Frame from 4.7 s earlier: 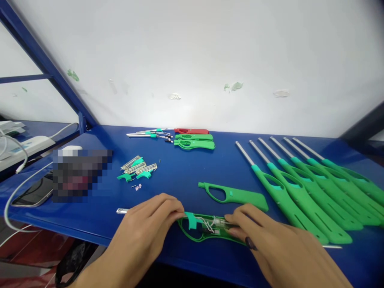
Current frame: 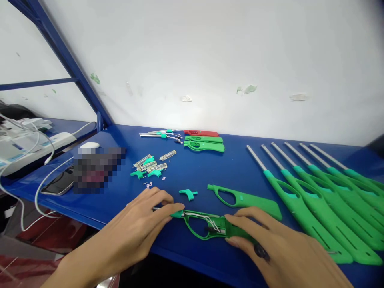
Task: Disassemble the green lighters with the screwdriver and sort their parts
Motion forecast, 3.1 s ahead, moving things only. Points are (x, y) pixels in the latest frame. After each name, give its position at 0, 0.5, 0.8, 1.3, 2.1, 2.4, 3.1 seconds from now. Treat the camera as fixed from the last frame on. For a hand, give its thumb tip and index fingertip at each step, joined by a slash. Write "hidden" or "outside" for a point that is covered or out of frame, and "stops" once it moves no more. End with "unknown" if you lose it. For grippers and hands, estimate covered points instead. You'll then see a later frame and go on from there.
metal nozzle tube with teal collar: (168, 211) (167, 217) (167, 214) (159, 214) (161, 213) (163, 212) (165, 213)
dark-handled screwdriver: (262, 252) (259, 250) (258, 248) (258, 249) (256, 249) (256, 249) (255, 246)
left hand: (163, 213)/(184, 208) (169, 222)/(184, 208) (167, 218)/(182, 214) (142, 225)/(191, 212) (148, 221)/(194, 214) (155, 216)/(193, 214) (177, 213)/(187, 212)

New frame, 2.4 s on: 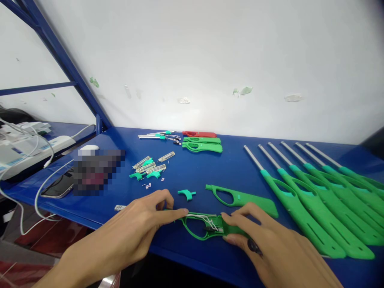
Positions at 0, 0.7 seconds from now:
left hand: (154, 216)/(192, 214) (176, 213)/(186, 211)

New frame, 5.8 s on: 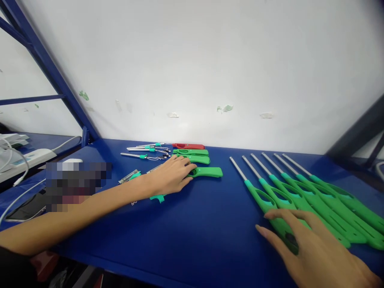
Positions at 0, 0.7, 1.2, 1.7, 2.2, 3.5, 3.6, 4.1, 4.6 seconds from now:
green long-neck lighter: (267, 207) (263, 206) (212, 247) (190, 232) stops
dark-handled screwdriver: (292, 240) (313, 244) (315, 245) (317, 246) (282, 249) (259, 226) (258, 222) stops
left hand: (191, 179)/(194, 171) (168, 190)/(173, 191) (182, 239)/(197, 219) (165, 235)/(181, 217) (165, 235)/(183, 217) (166, 235)/(184, 219) stops
right hand: (263, 224)/(270, 218) (268, 221)/(277, 210) unknown

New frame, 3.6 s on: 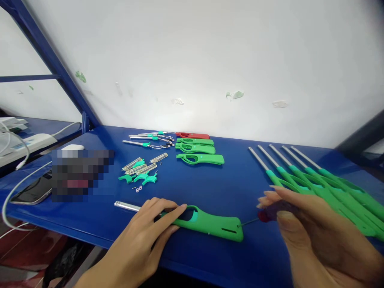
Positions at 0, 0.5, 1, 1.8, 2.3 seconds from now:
right hand: (269, 212)/(270, 196) (268, 217)/(270, 207) (269, 211)/(264, 198) (263, 209)/(269, 203) (265, 205)/(260, 203)

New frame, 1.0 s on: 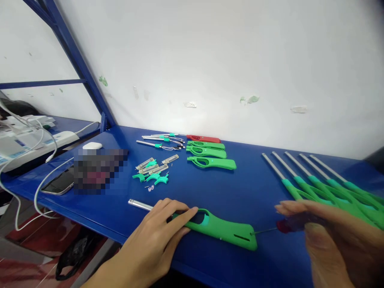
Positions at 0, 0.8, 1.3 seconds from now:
right hand: (289, 222)/(283, 208) (281, 219)/(289, 214) (285, 215)/(280, 212)

